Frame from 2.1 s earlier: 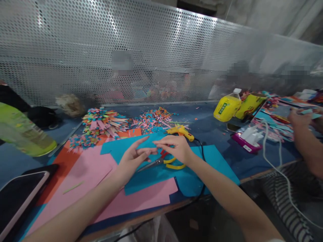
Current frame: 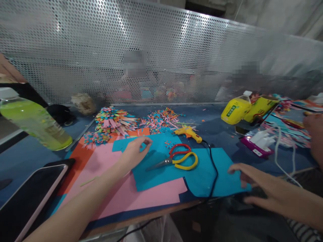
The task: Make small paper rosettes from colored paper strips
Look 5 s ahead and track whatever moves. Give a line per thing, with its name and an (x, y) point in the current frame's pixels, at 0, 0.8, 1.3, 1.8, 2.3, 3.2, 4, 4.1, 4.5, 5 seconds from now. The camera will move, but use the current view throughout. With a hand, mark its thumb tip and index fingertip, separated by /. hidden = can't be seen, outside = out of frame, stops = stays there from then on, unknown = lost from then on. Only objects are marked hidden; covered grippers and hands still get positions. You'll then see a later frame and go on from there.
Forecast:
left hand: (151, 144)/(153, 144) (149, 149)/(154, 146) (145, 148)/(151, 147) (140, 143)/(144, 141) (148, 149)/(148, 146) (155, 156)/(160, 144) (153, 155)/(164, 142) (152, 156)/(164, 143) (150, 148)/(156, 140) (153, 145)/(153, 145)
right hand: (242, 190)/(245, 188) (179, 147)/(179, 145) (182, 137)/(178, 135) (183, 136)/(185, 138) (185, 133)/(182, 135) (185, 136)/(182, 135) (180, 142)/(178, 141) (180, 142)/(178, 141) (182, 138)/(181, 137) (186, 135)/(192, 131)

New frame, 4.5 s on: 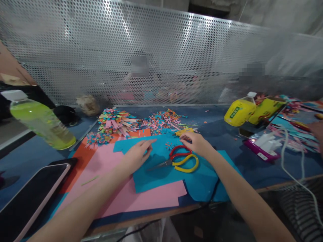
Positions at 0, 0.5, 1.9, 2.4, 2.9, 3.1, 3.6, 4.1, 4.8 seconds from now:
yellow hot glue gun: (186, 132) (186, 132) (176, 129) (176, 129) (185, 132) stops
small blue and pink paper rosette: (169, 145) (169, 145) (169, 145) (169, 145) (169, 145) (169, 145) (169, 145) (168, 144) (161, 145)
small pink paper strip piece: hidden (152, 146) (150, 149) (151, 148) (155, 149) (157, 147) (168, 140) hidden hidden
left hand: (150, 150)/(156, 141) (153, 147)/(153, 146) (152, 144)/(151, 145) (153, 144)/(151, 145) (157, 147)/(157, 147) (159, 146)/(161, 147) (171, 141)/(173, 137) (169, 146)/(168, 143) (160, 148)/(160, 145)
right hand: (182, 140)/(181, 139) (187, 137)/(193, 133) (183, 137)/(184, 130) (184, 137)/(184, 129) (187, 135)/(192, 130) (179, 136)/(181, 131) (178, 139)/(176, 138) (182, 135)/(183, 135) (178, 137)/(180, 134)

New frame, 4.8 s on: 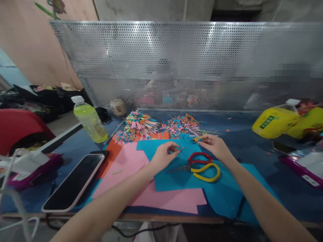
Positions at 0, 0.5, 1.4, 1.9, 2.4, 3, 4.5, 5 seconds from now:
small blue and pink paper rosette: (180, 149) (179, 150) (186, 153) (185, 159) (186, 159) (188, 160) (184, 158) (185, 157)
left hand: (180, 151)/(179, 149) (180, 153)/(177, 149) (183, 150)/(179, 150) (184, 151)/(181, 156) (182, 150)/(180, 154) (182, 157)/(185, 148) (167, 138)/(167, 135) (179, 161)/(183, 143)
right hand: (198, 143)/(200, 140) (197, 144)/(197, 142) (196, 153)/(194, 152) (192, 156)/(191, 156) stops

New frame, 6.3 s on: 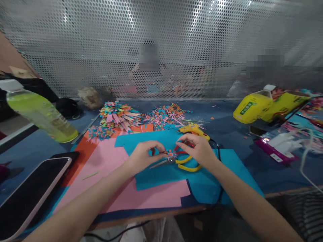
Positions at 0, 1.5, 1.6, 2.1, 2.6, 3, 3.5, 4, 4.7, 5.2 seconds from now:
small blue and pink paper rosette: (172, 155) (168, 153) (169, 153) (169, 153) (170, 151) (170, 153) (169, 153) (167, 154) (164, 141) (169, 145)
left hand: (166, 155)/(164, 153) (159, 158)/(163, 154) (159, 158)/(163, 154) (159, 158)/(165, 154) (165, 154)/(166, 152) (167, 153)/(165, 152) (168, 153)/(166, 153) (166, 145)/(168, 147) (163, 143)/(159, 142) (167, 150)/(164, 146)
right hand: (177, 143)/(177, 144) (178, 159)/(173, 154) (178, 159)/(173, 155) (178, 155)/(173, 153) (174, 152)/(172, 149) (173, 152)/(174, 150) (172, 153)/(174, 151) (175, 152)/(171, 152) (180, 146)/(174, 144) (170, 149)/(174, 151)

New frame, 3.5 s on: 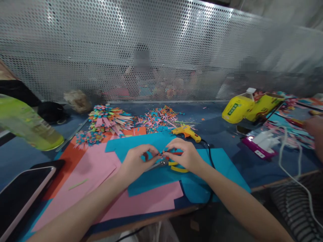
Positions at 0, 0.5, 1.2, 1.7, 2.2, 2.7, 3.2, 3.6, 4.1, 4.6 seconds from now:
yellow hot glue gun: (185, 131) (185, 131) (185, 131) (185, 131) (185, 131) (184, 130) (176, 125) (173, 127) stops
small blue and pink paper rosette: (161, 155) (159, 157) (156, 144) (161, 148) (157, 145) (154, 142) (151, 142) stops
left hand: (160, 156)/(158, 156) (158, 148)/(161, 150) (155, 146)/(152, 145) (159, 153)/(156, 149) (156, 149)/(152, 146) (153, 144)/(149, 144) (149, 143)/(147, 144) stops
right hand: (164, 155)/(166, 153) (167, 155)/(163, 154) (172, 148)/(165, 147) (163, 152)/(166, 154) (172, 139)/(172, 139) (186, 134)/(192, 130) (182, 136)/(187, 122) (182, 136)/(184, 125) stops

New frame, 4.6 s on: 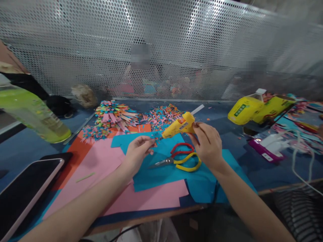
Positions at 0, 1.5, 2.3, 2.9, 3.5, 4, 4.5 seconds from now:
yellow hot glue gun: (181, 125) (193, 131) stops
small blue and pink paper rosette: (157, 138) (162, 140) (166, 143) stops
left hand: (156, 140)/(152, 141) (161, 141)/(156, 141) (163, 144)/(158, 143) (163, 145)/(158, 143) stops
right hand: (191, 135)/(190, 124) (173, 149)/(171, 149) (170, 148)/(169, 151) (170, 146)/(170, 150) stops

